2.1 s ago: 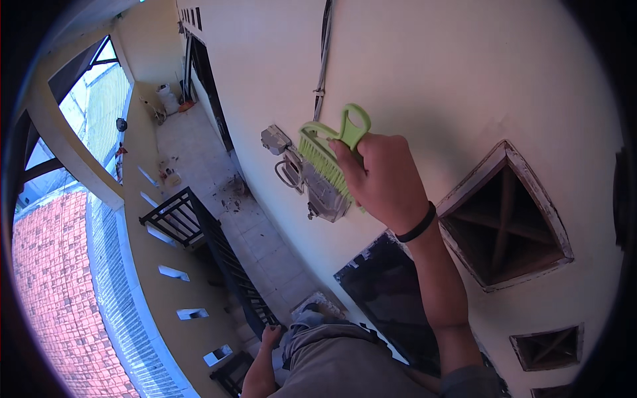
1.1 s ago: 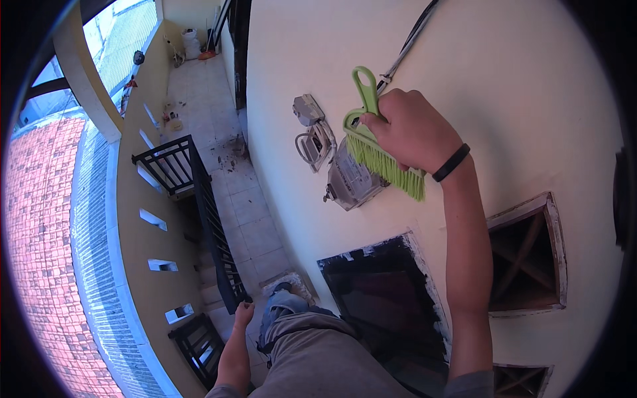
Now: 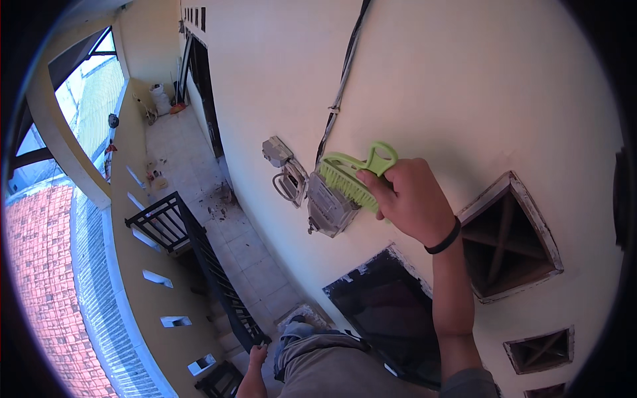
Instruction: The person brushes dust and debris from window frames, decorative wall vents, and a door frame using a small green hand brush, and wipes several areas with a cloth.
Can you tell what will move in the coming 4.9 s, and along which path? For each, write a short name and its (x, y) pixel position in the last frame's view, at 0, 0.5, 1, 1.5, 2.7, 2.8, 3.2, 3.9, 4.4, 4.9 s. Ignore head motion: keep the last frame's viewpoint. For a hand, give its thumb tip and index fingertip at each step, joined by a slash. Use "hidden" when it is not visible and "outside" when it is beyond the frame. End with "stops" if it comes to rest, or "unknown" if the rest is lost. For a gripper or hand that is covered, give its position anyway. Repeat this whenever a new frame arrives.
small green hand brush: (356, 177) (364, 189) (369, 225) (325, 272) (480, 272) (478, 259) (445, 288) (447, 267) (425, 291) (450, 302)
left hand: (266, 344)/(265, 350) (260, 334)/(257, 338) (259, 344)/(254, 347) (264, 343)/(259, 346) (291, 303)/(283, 302) (299, 304)/(291, 303) (304, 317)/(297, 316) (301, 321)/(294, 320) (297, 316)/(290, 314) (299, 312)/(293, 308)
right hand: (361, 186)/(377, 202) (373, 228)/(378, 199) (369, 268)/(377, 246) (334, 283)/(330, 261) (463, 304)/(486, 276) (457, 293)/(472, 264) (444, 297)/(455, 267) (443, 294)/(455, 268) (427, 320)/(439, 294) (439, 337)/(450, 312)

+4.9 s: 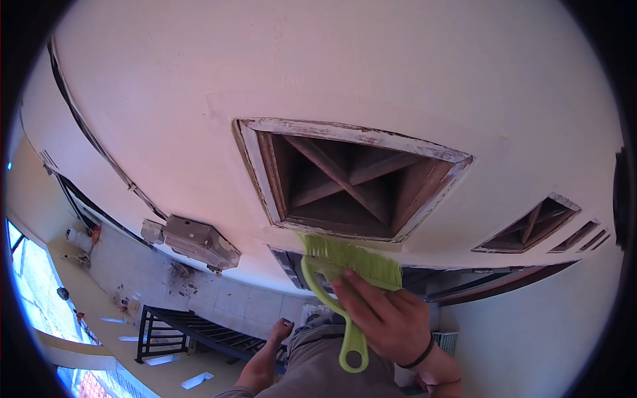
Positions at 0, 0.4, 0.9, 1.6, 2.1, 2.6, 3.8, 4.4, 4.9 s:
small green hand brush: (346, 279) (385, 287) (428, 283) (458, 276) (339, 242) (465, 265) (389, 241) (394, 237) (310, 282)
left hand: (293, 324)/(287, 323) (295, 318)/(289, 318) (289, 315)/(284, 314) (288, 309)/(283, 309) (342, 305)/(341, 297) (343, 287)/(340, 281) (314, 306)/(309, 297) (310, 291)/(306, 285) (282, 325)/(277, 325)
right hand: (363, 318)/(348, 294) (387, 319)/(374, 298) (391, 326)/(402, 303) (431, 326)/(450, 298) (345, 288)/(353, 252) (436, 312)/(461, 276) (357, 298)/(356, 262) (352, 306)/(347, 269) (323, 311)/(311, 280)

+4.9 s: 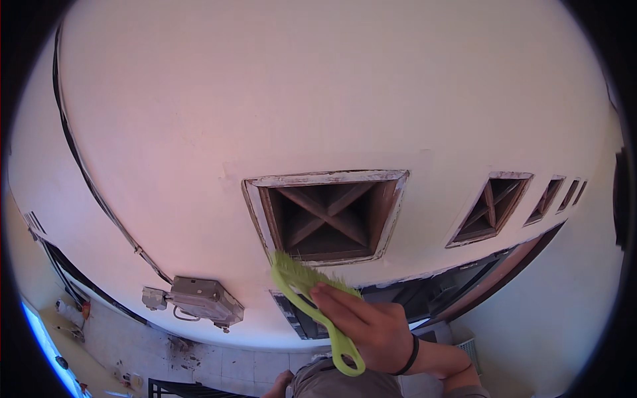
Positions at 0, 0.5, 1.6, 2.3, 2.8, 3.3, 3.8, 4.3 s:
small green hand brush: (313, 297) (313, 304) (314, 319) (343, 275) (350, 262) (303, 333) (285, 294) (312, 253)
left hand: (295, 375)/(290, 377) (306, 352)/(299, 353) (316, 357)/(309, 358) (317, 362)/(310, 364) stops
right hand: (329, 320)/(314, 292) (324, 311)/(308, 284) (331, 338)/(312, 316) (345, 304)/(339, 279) (338, 299)/(332, 271) (327, 346)/(306, 323) (318, 312)/(303, 280) (321, 295)/(318, 262)

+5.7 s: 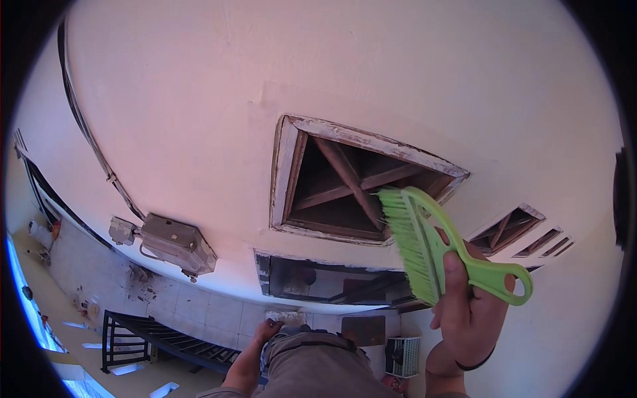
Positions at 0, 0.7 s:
small green hand brush: (434, 245) (300, 288)
left hand: (284, 324)/(275, 325) (267, 320)/(260, 323)
right hand: (428, 273)/(430, 249) (316, 325)/(308, 288)

